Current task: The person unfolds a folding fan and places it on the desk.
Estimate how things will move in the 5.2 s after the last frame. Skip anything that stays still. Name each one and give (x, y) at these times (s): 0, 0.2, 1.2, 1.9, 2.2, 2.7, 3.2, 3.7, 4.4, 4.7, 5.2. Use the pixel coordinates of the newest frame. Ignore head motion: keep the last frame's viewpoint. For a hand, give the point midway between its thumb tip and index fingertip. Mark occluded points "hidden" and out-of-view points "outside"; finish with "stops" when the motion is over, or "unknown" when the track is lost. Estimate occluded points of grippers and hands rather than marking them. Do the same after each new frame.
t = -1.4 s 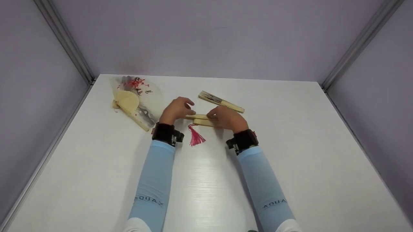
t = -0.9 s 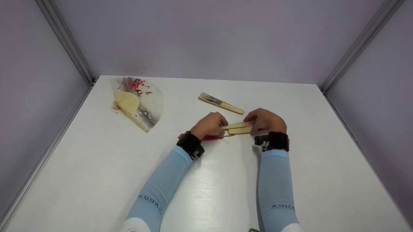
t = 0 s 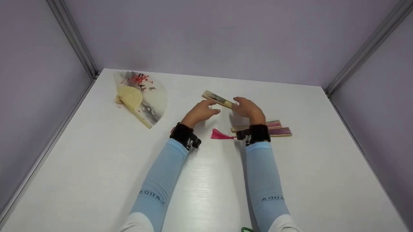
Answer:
white folding fan with birds and flowers: (224, 102) (223, 102) (207, 107) (206, 109) (205, 105) (209, 83) (213, 79) (214, 81) (214, 81) (214, 78) (214, 77)
left hand: (219, 106) (215, 106) (206, 102) (203, 105) (205, 104) (210, 85) (214, 85) (216, 88) (214, 89) (214, 87) (210, 85)
right hand: (234, 103) (231, 111) (213, 104) (211, 102) (212, 99) (212, 86) (215, 87) (216, 89) (217, 88) (219, 87) (220, 87)

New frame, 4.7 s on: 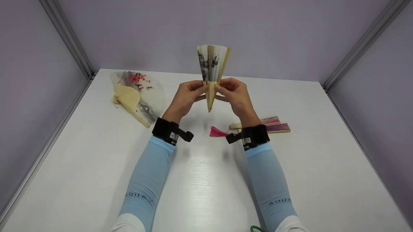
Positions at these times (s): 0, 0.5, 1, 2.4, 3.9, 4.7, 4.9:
white folding fan with birds and flowers: (212, 75) (212, 75) (212, 73) (209, 68) (207, 62) stops
left hand: (211, 84) (207, 82) (204, 81) (196, 80) (197, 79) (201, 81) (204, 82)
right hand: (216, 84) (218, 84) (220, 84) (226, 83) (229, 79) stops

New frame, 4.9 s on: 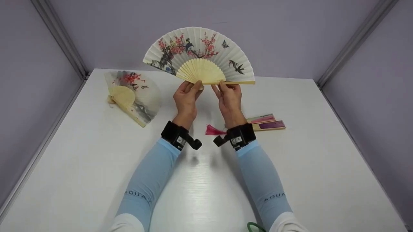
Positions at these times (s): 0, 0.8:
white folding fan with birds and flowers: (200, 57) (184, 58)
left hand: (199, 79) (178, 73)
right hand: (224, 78) (226, 87)

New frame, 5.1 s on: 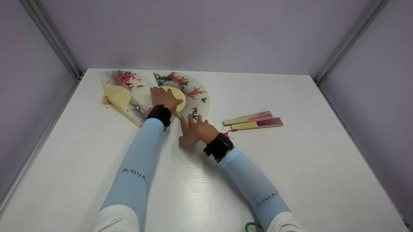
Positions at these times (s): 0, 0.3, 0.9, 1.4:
right hand: (181, 127) (181, 125) (180, 124) (189, 109)

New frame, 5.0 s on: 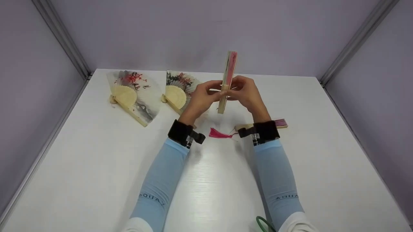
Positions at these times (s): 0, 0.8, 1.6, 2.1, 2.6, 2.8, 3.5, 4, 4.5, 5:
pink and pale green folding fan: (227, 82) (219, 76) (218, 76) (216, 73) (215, 71) (214, 70) (211, 65) (209, 54) stops
left hand: (225, 87) (217, 86) (215, 86) (210, 84) (208, 83) (206, 83) (201, 81) (193, 76) (195, 75) (199, 77)
right hand: (224, 88) (218, 83) (218, 84) (223, 83) (225, 82) (224, 82) (227, 80) (231, 76) stops

